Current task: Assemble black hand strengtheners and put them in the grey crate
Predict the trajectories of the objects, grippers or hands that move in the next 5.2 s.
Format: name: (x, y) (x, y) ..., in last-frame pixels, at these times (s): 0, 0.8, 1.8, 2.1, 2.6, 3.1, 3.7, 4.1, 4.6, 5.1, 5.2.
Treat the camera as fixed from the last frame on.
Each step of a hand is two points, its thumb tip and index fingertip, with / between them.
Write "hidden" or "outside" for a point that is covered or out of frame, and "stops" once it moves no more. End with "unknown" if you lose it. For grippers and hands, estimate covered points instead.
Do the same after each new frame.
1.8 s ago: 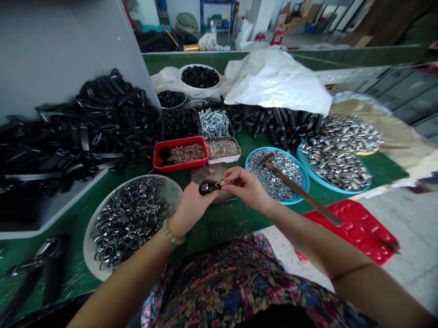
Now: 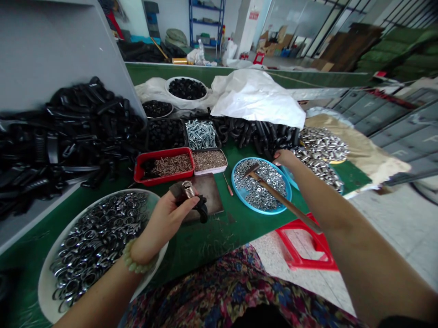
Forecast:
black straight strengthener handle: (200, 206) (202, 217) (192, 245) (186, 247) (186, 217) (188, 198) (190, 213) (190, 213) (195, 211) (199, 208) (199, 209)
silver coil spring: (188, 190) (192, 188) (204, 208) (198, 208) (195, 192) (208, 200) stops
black hooked strengthener handle: hidden (288, 147) (224, 244) (219, 244) (203, 203) (196, 194) (193, 196) (193, 196) (202, 192) stops
left hand: (196, 197)/(195, 196) (198, 193)/(195, 199) (206, 214)/(195, 220) (200, 216)/(190, 224) (194, 203)/(190, 194) (203, 220)/(203, 221) (166, 163)/(166, 164) (179, 180)/(181, 179) (194, 197)/(198, 194) (196, 211)/(197, 202) (196, 211)/(197, 202)
right hand: (274, 163)/(273, 160) (271, 154)/(276, 147) (205, 201)/(211, 216) (201, 202)/(203, 218) (193, 168)/(191, 176) (183, 161)/(182, 161) (184, 162)/(182, 160) (184, 162)/(180, 162) (185, 165)/(181, 164) (213, 188)/(213, 189) (215, 191)/(215, 192)

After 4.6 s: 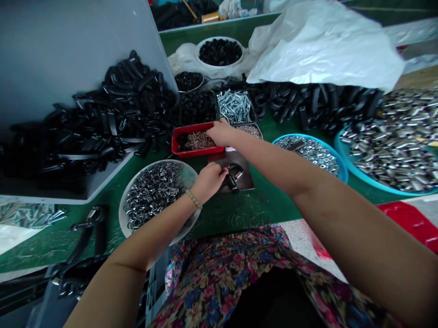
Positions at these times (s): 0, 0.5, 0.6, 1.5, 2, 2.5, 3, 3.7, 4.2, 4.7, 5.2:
wooden-handled hammer: (296, 147) (296, 147) (296, 147) (319, 179) (271, 169) (344, 186) (330, 178) stops
black straight strengthener handle: (225, 184) (229, 182) (229, 183) (229, 184) (228, 184) (230, 174) (222, 180) (222, 180) (223, 180) (227, 175) (223, 174)
silver coil spring: (237, 176) (238, 174) (237, 175) (238, 176) (237, 176) (247, 163) (232, 167) stops
black hooked strengthener handle: (233, 168) (233, 166) (233, 167) (232, 168) (232, 168) (236, 171) (237, 183) stops
left hand: (225, 171)/(229, 169) (226, 184)/(227, 176) (226, 184)/(228, 176) (226, 184)/(227, 177) (226, 184)/(227, 179) (228, 178)/(231, 179) (235, 136)/(231, 137) (233, 132)/(236, 134) (230, 171)/(227, 170) (229, 178)/(227, 178) (226, 182)/(224, 183)
right hand: (216, 139)/(212, 139) (245, 163)/(245, 165) (247, 167)/(246, 168) (281, 161)/(285, 149) (258, 174)/(254, 168) (294, 156)/(297, 146) (244, 133)/(243, 135) (249, 150)/(245, 151) (244, 161)/(241, 161) (243, 164)/(239, 163) (243, 160)/(241, 159)

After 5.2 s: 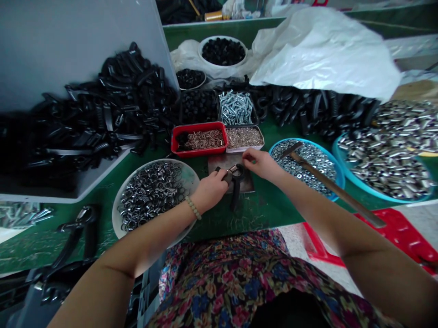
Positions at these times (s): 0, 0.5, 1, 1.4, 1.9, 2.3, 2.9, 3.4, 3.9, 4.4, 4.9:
wooden-handled hammer: (329, 184) (329, 184) (329, 184) (329, 184) (329, 184) (329, 184) (329, 184) (287, 164) (264, 161) (273, 168) (281, 172)
black straight strengthener handle: (223, 176) (225, 177) (224, 176) (221, 175) (219, 176) (219, 175) (219, 176) (220, 175) (219, 175) (221, 186) (222, 183)
left hand: (227, 184)/(224, 185) (228, 179)/(226, 181) (229, 185)/(229, 178) (228, 188)/(229, 178) (227, 187)/(229, 176) (228, 187)/(229, 178) (228, 187)/(229, 176) (228, 187)/(228, 178) (227, 187)/(227, 183) (223, 166)/(218, 161) (240, 133)/(239, 133)
right hand: (244, 162)/(242, 162) (244, 162)/(241, 162) (239, 157)/(235, 155) (238, 158)/(237, 159) (240, 158)/(236, 159) (235, 163)/(234, 163) (242, 163)/(237, 159) (284, 169)/(281, 158) (257, 170)/(253, 156) (258, 178)/(252, 163) (277, 178)/(275, 164)

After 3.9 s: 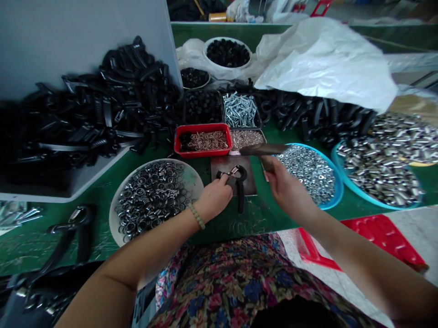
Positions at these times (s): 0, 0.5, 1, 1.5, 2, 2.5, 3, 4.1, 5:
wooden-handled hammer: (271, 167) (281, 174) (288, 178) (287, 178) (282, 178) (270, 182) (249, 183) (327, 201) (327, 201)
black straight strengthener handle: (222, 178) (225, 189) (226, 186) (226, 186) (231, 182) (229, 184) (223, 183) (233, 189) (254, 179)
black hooked strengthener handle: (241, 190) (242, 191) (241, 188) (241, 188) (241, 187) (241, 191) (239, 191) (244, 180) (259, 177)
left hand: (231, 190)/(231, 186) (229, 170)/(223, 164) (245, 137)/(243, 136) (242, 153)/(244, 152) (238, 178)/(236, 177) (231, 190)/(229, 178) (218, 192)/(219, 186) (196, 136)/(197, 135) (228, 200)/(231, 192)
right hand: (263, 175)/(259, 161) (264, 183)/(258, 168) (283, 183)/(281, 169) (284, 186)/(280, 174) (279, 187)/(276, 174) (269, 191)/(265, 173) (262, 193)/(255, 179) (242, 187)/(249, 186) (256, 193)/(253, 182)

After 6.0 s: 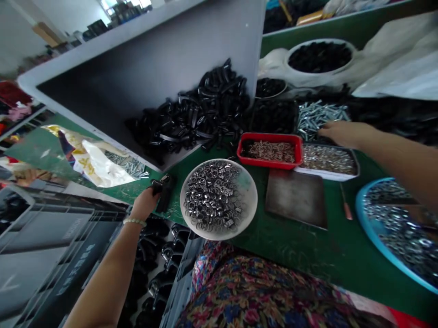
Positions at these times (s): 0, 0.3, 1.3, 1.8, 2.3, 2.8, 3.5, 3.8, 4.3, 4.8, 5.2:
silver bolt: hidden hidden (324, 183) (301, 213) (293, 213) (286, 212) outside (433, 260) (333, 228) (332, 213) (331, 202)
small black adjustment knob: hidden hidden (307, 181) (294, 212) (283, 214) (356, 238) outside outside (342, 243) (334, 222) (346, 217)
small silver nut: hidden hidden hidden hidden hidden hidden hidden (406, 231) (331, 222) (329, 207) (328, 196)
right hand: (340, 117)/(339, 128) (323, 129)/(329, 130) (327, 187)/(327, 183) (303, 225)/(301, 216) (286, 216)/(285, 207) (298, 234)/(284, 226) outside outside (351, 253)/(333, 237) (343, 225)/(334, 217) (352, 221)/(346, 211)

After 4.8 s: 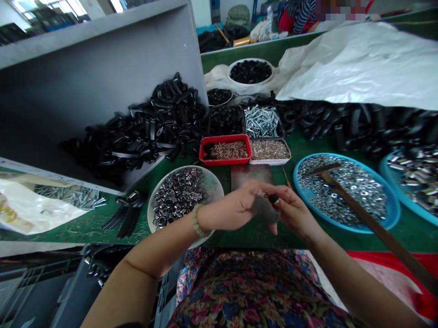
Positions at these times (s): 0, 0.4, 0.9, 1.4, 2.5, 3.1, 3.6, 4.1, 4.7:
silver bolt: (271, 191) (270, 183) (266, 186) (267, 188) (264, 202) (251, 192) hidden hidden hidden
small black adjustment knob: (273, 198) (280, 191) (272, 195) (272, 199) (274, 209) (261, 198) hidden hidden hidden
black straight strengthener handle: hidden hidden (175, 140) (229, 182) (252, 201) (240, 194) (231, 179) (251, 185) (253, 184)
left hand: (257, 196)/(272, 212) (192, 157)/(199, 149) (188, 143)/(184, 133) (246, 177)/(238, 166) (271, 207)/(261, 188) (255, 195)/(250, 177) (244, 186)/(239, 165) (249, 192)/(255, 182) (251, 192)/(253, 174)
right hand: (278, 198)/(273, 194) (283, 194)/(280, 187) (275, 198)/(268, 191) (281, 207)/(267, 197) (279, 210)/(273, 198) (263, 200)/(257, 189) (242, 170)/(243, 167) (238, 146)/(236, 146) (240, 147)/(240, 149)

